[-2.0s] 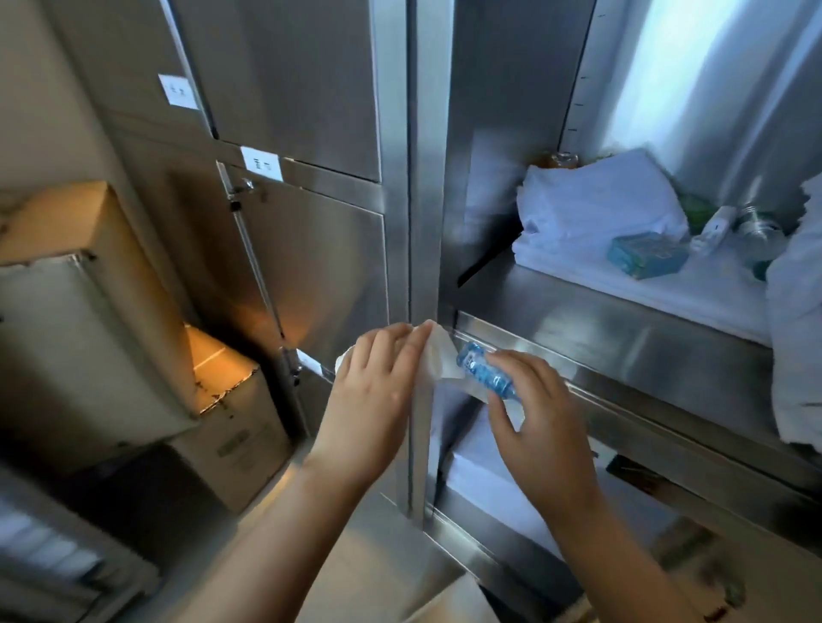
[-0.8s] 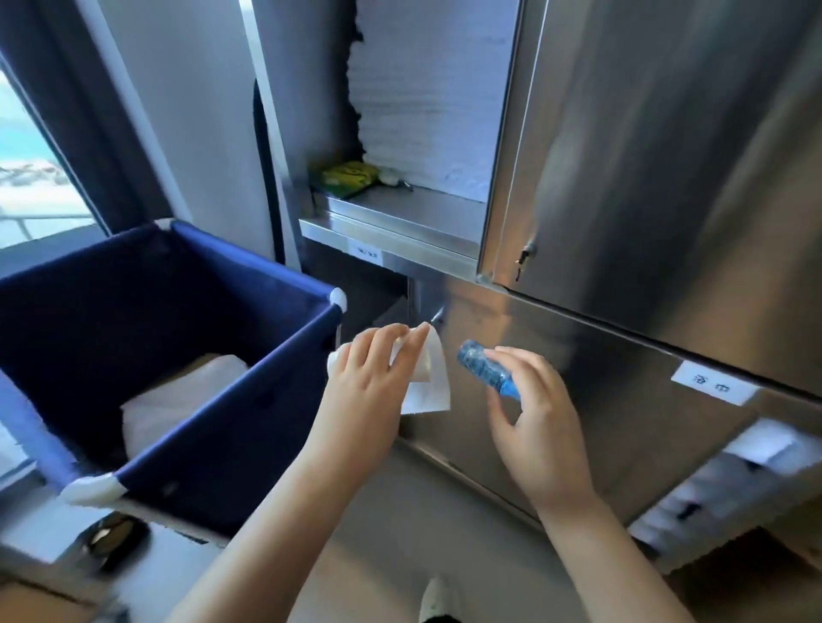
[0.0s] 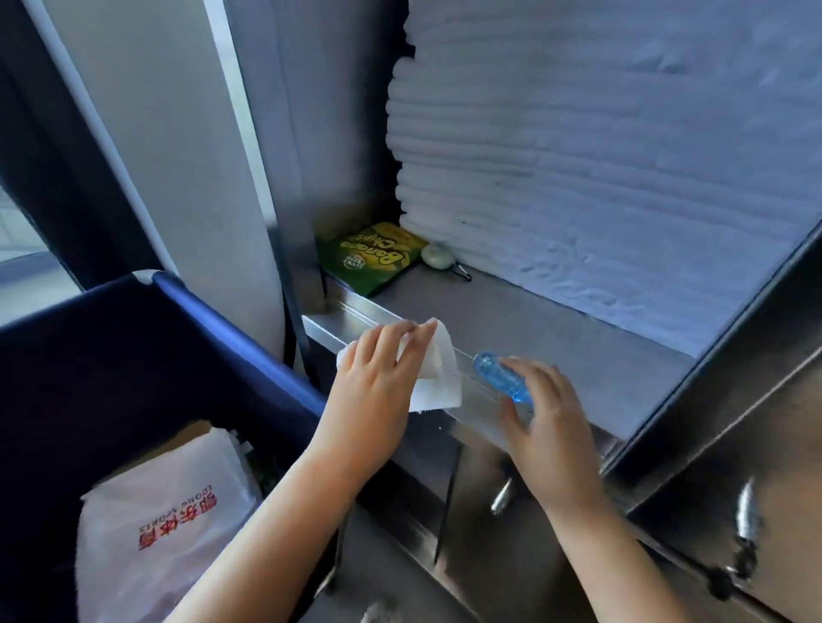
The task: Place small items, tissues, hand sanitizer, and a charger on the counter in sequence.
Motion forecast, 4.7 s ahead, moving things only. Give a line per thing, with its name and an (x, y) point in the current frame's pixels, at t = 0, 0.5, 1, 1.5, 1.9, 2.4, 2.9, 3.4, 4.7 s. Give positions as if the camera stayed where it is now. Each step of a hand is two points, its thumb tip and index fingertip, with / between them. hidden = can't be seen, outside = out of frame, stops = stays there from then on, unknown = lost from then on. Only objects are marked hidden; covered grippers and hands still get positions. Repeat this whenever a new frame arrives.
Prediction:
white toilet paper roll: (389, 357) (459, 268) (476, 275) (470, 276) (452, 274) (447, 279) (447, 283) (441, 281) (447, 291)
small blue hand sanitizer bottle: (503, 378) (537, 311) (550, 319) (538, 308) (534, 296) stops
left hand: (397, 391)/(423, 323) (454, 286)/(478, 243) (473, 296)/(486, 251) (469, 294)/(480, 251) (454, 289)/(458, 249) (437, 295)/(452, 261) (454, 293)/(463, 263) (447, 289)/(454, 264) (461, 293)/(453, 262)
right hand: (502, 399)/(503, 361) (537, 327)/(540, 303) (547, 320)/(564, 301) (532, 307)/(560, 277) (468, 286)/(469, 279) (454, 283)/(457, 268) (508, 282)/(509, 261) (512, 284)/(527, 270) (517, 322)/(525, 302)

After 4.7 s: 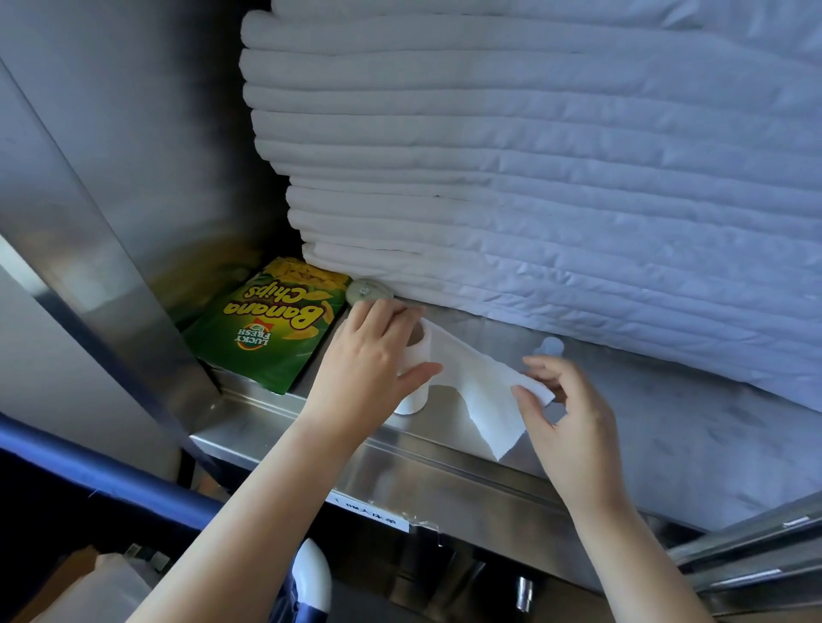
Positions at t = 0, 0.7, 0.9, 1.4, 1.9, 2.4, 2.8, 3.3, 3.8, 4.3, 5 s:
white toilet paper roll: (411, 366) (415, 367) (422, 369) (424, 370) (430, 369) (450, 373) (455, 375) (460, 380) (459, 380) (459, 374) (410, 342)
left hand: (433, 368)/(409, 321) (428, 353)/(423, 310) (445, 360)/(425, 318) (425, 335)/(404, 287) (420, 367)/(430, 338) (460, 380)/(438, 358) (444, 377)/(452, 352) (461, 382)/(462, 359) (471, 395)/(462, 360) (457, 365)/(458, 354) (408, 331)/(396, 332)
right hand: (514, 389)/(524, 364) (527, 392)/(523, 397) (518, 393)/(514, 397) (500, 398)/(493, 395) (495, 401)/(492, 394) (486, 389)/(482, 387) (486, 391)/(480, 384) (484, 400)/(482, 384) (464, 406)/(478, 388) (443, 412)/(482, 387) (530, 364)/(547, 343)

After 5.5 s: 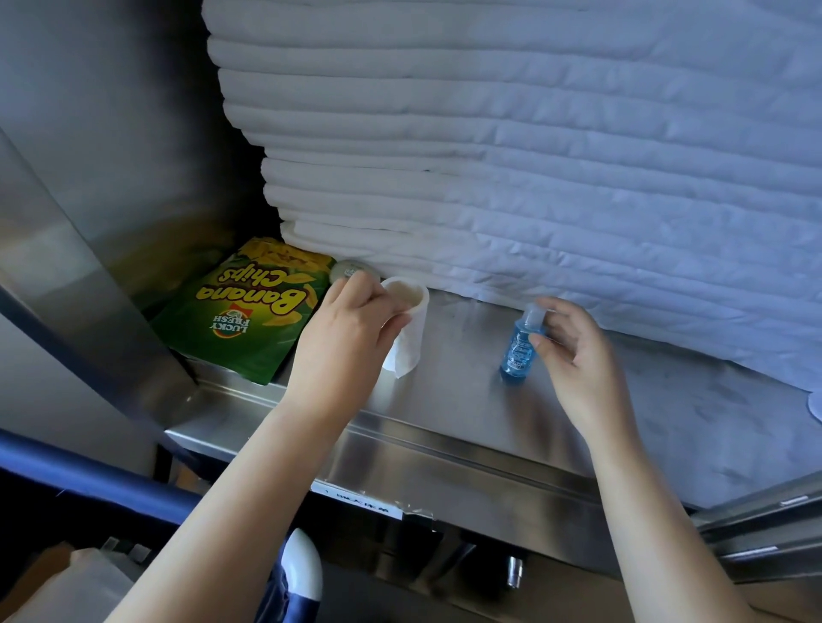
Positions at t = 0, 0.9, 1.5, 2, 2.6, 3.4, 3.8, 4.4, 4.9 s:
white toilet paper roll: (402, 326) (402, 326) (401, 325) (401, 317) (410, 277) (407, 279) stops
small blue hand sanitizer bottle: (521, 346) (500, 346) (495, 350) (494, 347) (470, 323) (447, 299) (440, 296) stops
left hand: (397, 313)/(386, 316) (400, 312)/(389, 315) (399, 311)/(386, 314) (398, 304)/(386, 306) (422, 249)/(415, 251) (392, 277)/(400, 252) (402, 273)/(400, 254) (420, 341)/(412, 314) (441, 393)/(438, 347)
right hand: (533, 336)/(534, 304) (489, 359)/(511, 325) (485, 377)/(498, 348) (488, 376)/(495, 347) (464, 347)/(476, 334) (444, 322)/(452, 309) (436, 317)/(443, 305) (458, 343)/(472, 322) (487, 399)/(496, 362)

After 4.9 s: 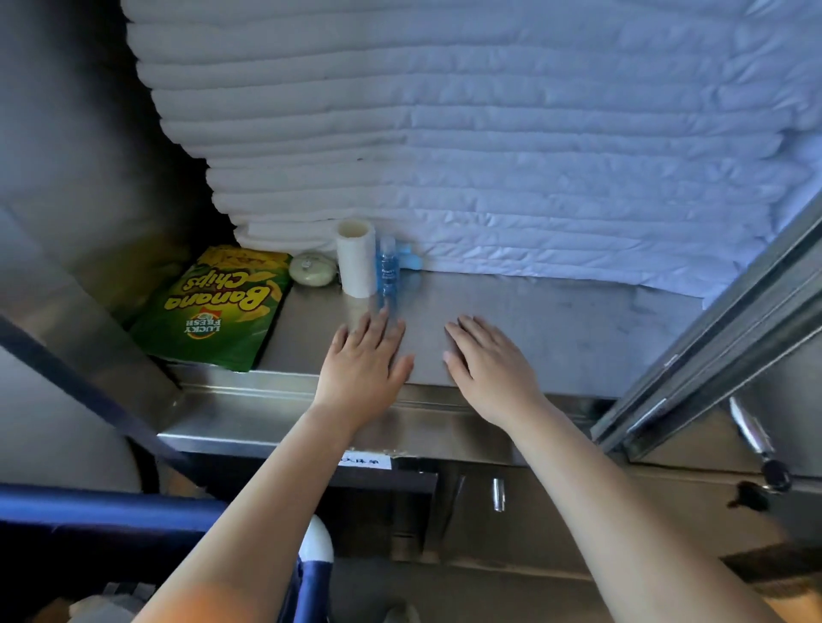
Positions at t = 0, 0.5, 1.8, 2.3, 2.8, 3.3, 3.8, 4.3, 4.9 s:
left hand: (406, 351)/(398, 314) (633, 519)/(605, 426) unknown
right hand: (446, 349)/(450, 319) (650, 565)/(645, 489) unknown

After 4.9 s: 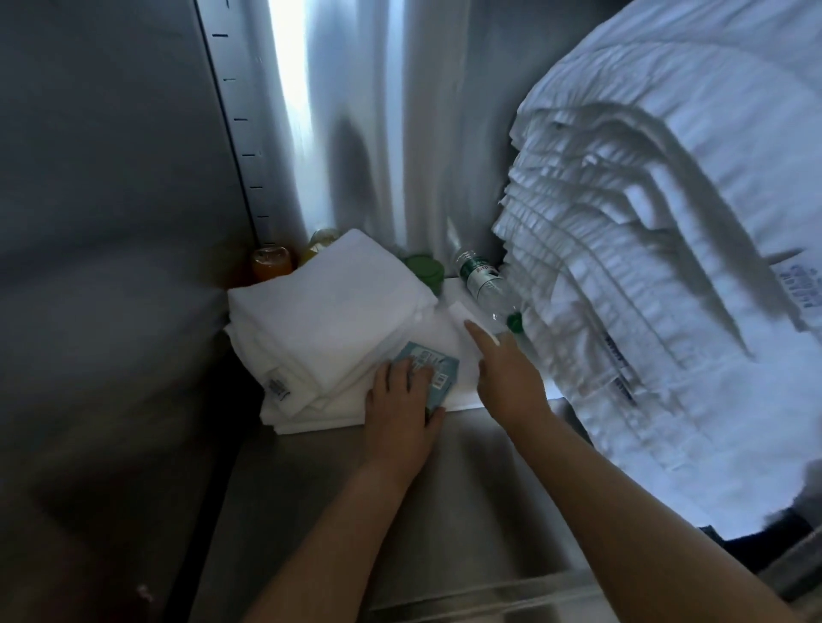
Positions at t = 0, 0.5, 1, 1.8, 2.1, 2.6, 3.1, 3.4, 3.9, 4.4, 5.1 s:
small teal box: (425, 372) (417, 569) hidden hidden hidden hidden hidden hidden hidden hidden hidden
white power bank charger with cable loop: (473, 325) (557, 474) hidden hidden hidden hidden hidden hidden hidden hidden hidden
left hand: (443, 402)/(425, 358) outside/(430, 589) unknown
right hand: (485, 361)/(469, 315) (589, 548)/(571, 497) unknown

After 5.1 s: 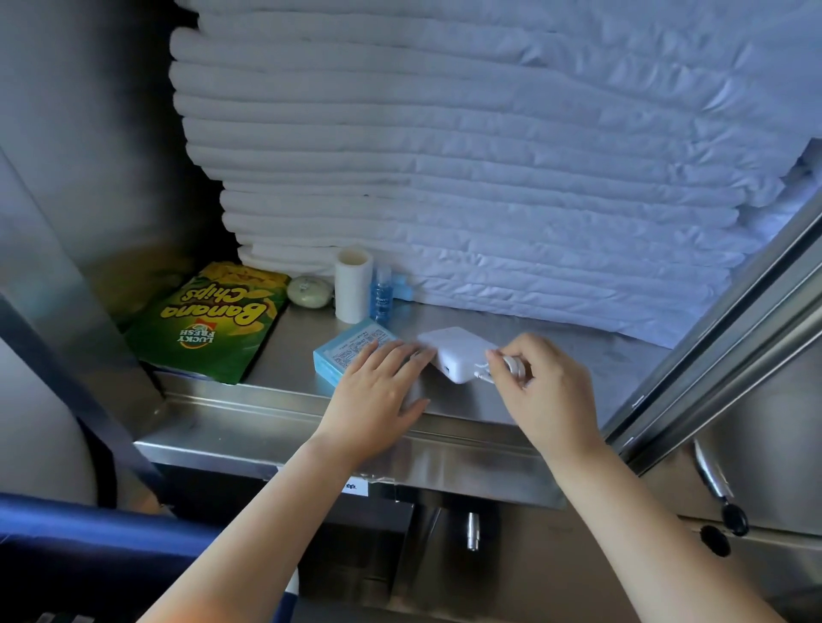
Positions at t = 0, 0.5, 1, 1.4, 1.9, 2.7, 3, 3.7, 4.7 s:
small teal box: (357, 356) (357, 356) (357, 356) (362, 358) (373, 354) (374, 355) (364, 358) (352, 357) (400, 354)
white power bank charger with cable loop: (457, 352) (456, 335) (454, 328) (447, 322) (417, 287) stops
left hand: (423, 401)/(428, 349) (438, 333)/(431, 314) (437, 320)/(431, 308) (396, 354)/(389, 328) (385, 361)/(384, 344) (392, 369)/(381, 334) (368, 396)/(342, 342) (368, 392)/(311, 311) (390, 390)/(373, 318)
right hand: (491, 350)/(511, 367) (458, 256)/(478, 267) (434, 352)/(480, 289) (425, 349)/(473, 281) (407, 315)/(436, 247) (426, 335)/(417, 301) (399, 381)/(381, 359) (371, 382)/(357, 350) (432, 386)/(435, 339)

